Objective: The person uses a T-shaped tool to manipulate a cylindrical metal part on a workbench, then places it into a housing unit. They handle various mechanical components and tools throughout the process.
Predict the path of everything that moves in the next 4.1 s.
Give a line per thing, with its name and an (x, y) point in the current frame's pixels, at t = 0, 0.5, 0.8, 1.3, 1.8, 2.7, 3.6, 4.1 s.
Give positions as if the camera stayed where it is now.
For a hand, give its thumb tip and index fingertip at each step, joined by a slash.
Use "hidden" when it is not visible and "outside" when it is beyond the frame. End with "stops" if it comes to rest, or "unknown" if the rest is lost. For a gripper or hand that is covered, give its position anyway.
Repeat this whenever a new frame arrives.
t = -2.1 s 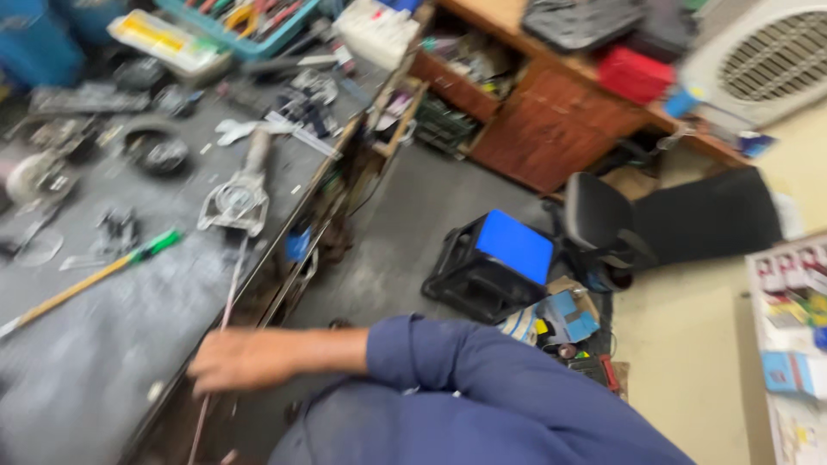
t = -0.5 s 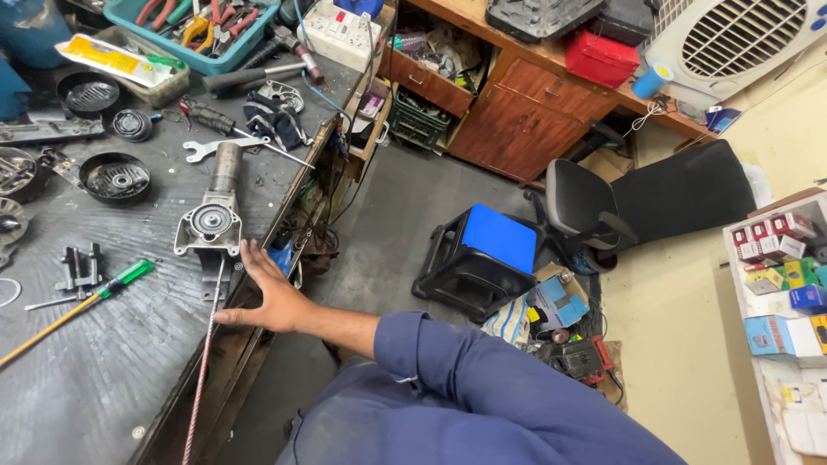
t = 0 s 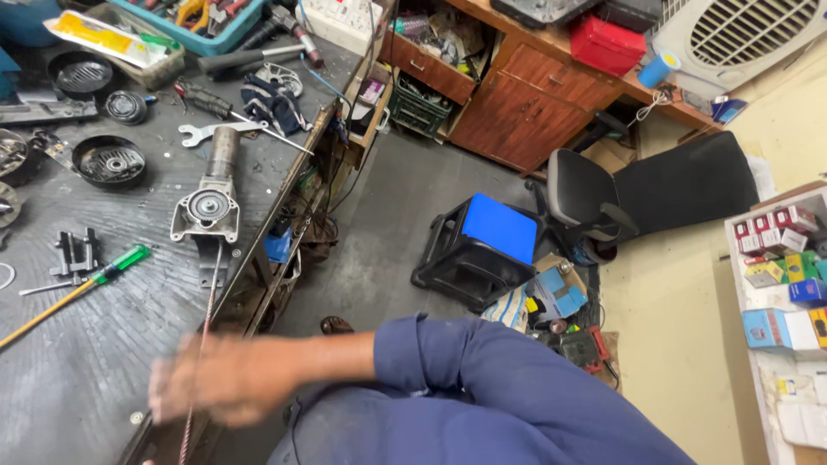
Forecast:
right hand: (216, 410)/(164, 404) (196, 464)/(168, 463) (208, 464)/(196, 450) (207, 455)/(198, 440) (207, 440)/(205, 421) (207, 415)/(200, 400) (203, 401)/(198, 384) (199, 392)/(193, 376)

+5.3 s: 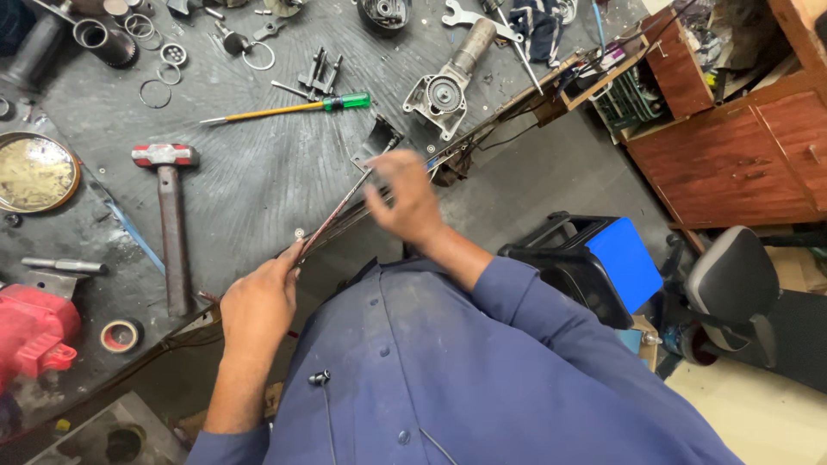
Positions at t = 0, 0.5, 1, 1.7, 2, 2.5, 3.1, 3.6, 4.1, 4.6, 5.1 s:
red T-handle wrench: (323, 225) (313, 220) (283, 238) (320, 149) (327, 156) (353, 112) (344, 120) stops
metal gear housing with cylinder: (451, 83) (451, 83) (451, 83) (451, 83) (451, 83) (451, 83) (451, 83) (451, 83) (448, 70) (433, 84) (433, 72)
black curved metal bracket: (377, 142) (358, 144) (345, 146) outside outside outside outside outside stops
left hand: (296, 272)/(297, 243) (274, 278)/(277, 246) (237, 297)/(240, 267) (330, 165)/(314, 147) (331, 155)/(329, 138) (404, 88)/(402, 67) (394, 92)/(394, 76) (394, 91)/(395, 76) (400, 93)/(397, 77) (448, 115)/(400, 53) (431, 100)/(394, 55)
right hand: (364, 194)/(366, 168) (376, 151)/(376, 123) (363, 153)/(362, 127) outside outside outside outside outside (489, 41)/outside (475, 70)/(456, 40) (477, 73)/(466, 28)

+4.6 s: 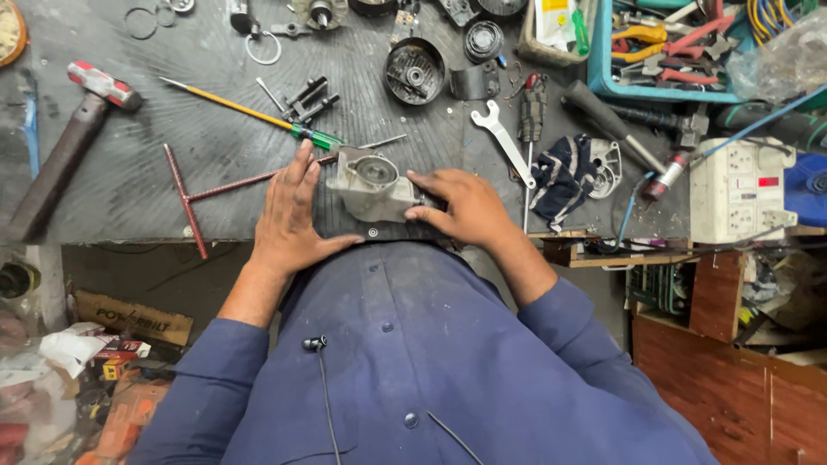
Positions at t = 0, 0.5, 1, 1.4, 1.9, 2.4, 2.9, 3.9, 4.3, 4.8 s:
red T-handle wrench: (287, 169) (287, 169) (287, 169) (264, 173) (199, 183) (203, 199) (427, 269) (440, 254) stops
metal gear housing with cylinder: (392, 192) (389, 184) (377, 211) (337, 178) (294, 171) (257, 202) (301, 191) (346, 190) stops
left hand: (359, 240)/(318, 164) (358, 213)/(332, 154) (351, 246)/(329, 160) (248, 198)/(235, 156) (140, 215)/(123, 214) (195, 292)/(202, 280) (285, 190)/(285, 158) (356, 223)/(363, 186) (354, 223)/(362, 184) (350, 225)/(371, 176)
right hand: (411, 217)/(412, 176) (409, 222)/(421, 174) (409, 235)/(405, 208) (361, 215)/(365, 190) (340, 229)/(345, 194) (219, 388)/(245, 311) (473, 350)/(448, 353) (503, 310)/(488, 314) (501, 311)/(487, 314) (511, 299)/(503, 301)

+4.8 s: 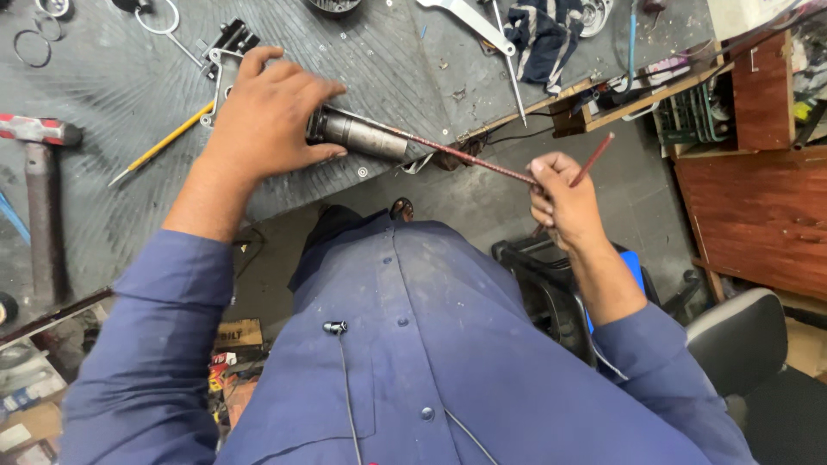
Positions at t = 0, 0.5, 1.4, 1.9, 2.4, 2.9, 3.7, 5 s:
red T-handle wrench: (450, 151) (441, 145) (437, 141) (428, 151) (407, 196) (387, 207) (402, 217) (398, 205)
metal gear housing with cylinder: (317, 124) (299, 117) (292, 121) (291, 131) (324, 126) stops
left hand: (339, 155)/(337, 89) (281, 137)/(284, 87) (281, 117)/(301, 70) (268, 127)/(291, 82) (262, 145)/(291, 107) (361, 274)/(380, 255) (437, 239)/(436, 217) (431, 217)/(434, 210)
right hand: (539, 166)/(531, 173) (557, 152)/(556, 152) (591, 168)/(560, 177) (530, 161)/(516, 159) (486, 260)/(488, 238) (458, 305)/(453, 272) (538, 332)/(515, 307) (447, 267)/(448, 261)

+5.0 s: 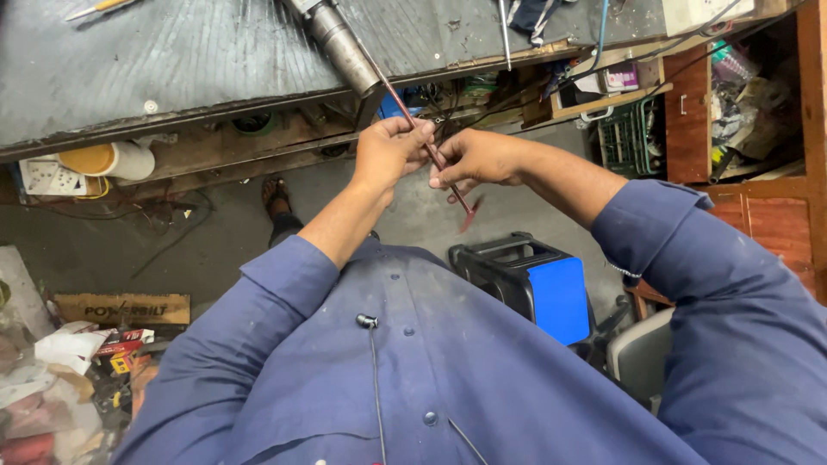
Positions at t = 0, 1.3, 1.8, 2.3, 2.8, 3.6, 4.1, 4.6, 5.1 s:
red T-handle wrench: (398, 103) (397, 117) (396, 117) (396, 115) (398, 113) (400, 110) (404, 111) (417, 120) (476, 153)
left hand: (427, 127)/(428, 126) (403, 124)/(412, 107) (411, 129)/(410, 108) (414, 127)/(414, 122) (403, 115)/(414, 108) (419, 122)/(425, 120) (379, 93)/(379, 94) (347, 21)/(360, 15) (394, 20)/(399, 11)
right hand: (435, 180)/(435, 180) (436, 177)/(428, 182) (431, 175)/(427, 187) (428, 183)/(432, 180) (434, 181)/(434, 182) (432, 181)/(434, 178) (439, 170)/(432, 176) (445, 184)/(454, 174) (495, 202)/(503, 195)

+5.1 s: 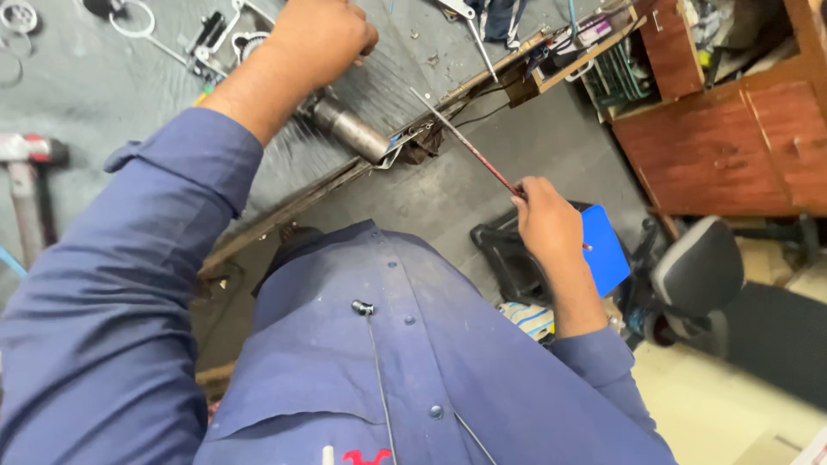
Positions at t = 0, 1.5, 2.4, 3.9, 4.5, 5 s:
red T-handle wrench: (478, 156) (394, 190) (392, 187) (430, 191) (393, 201) (380, 181)
metal gear housing with cylinder: (310, 103) (310, 103) (307, 96) (333, 96) (303, 97) (283, 77)
left hand: (363, 60)/(365, 50) (341, 137)/(350, 155) (312, 73)/(289, 60) (322, 67)/(307, 57) (297, 97)/(287, 81) (401, 189)/(406, 191)
right hand: (511, 197)/(516, 188) (537, 223)/(438, 236) (452, 250)/(447, 241) (514, 243)/(519, 230) (434, 292)/(425, 290) (441, 301)/(425, 281)

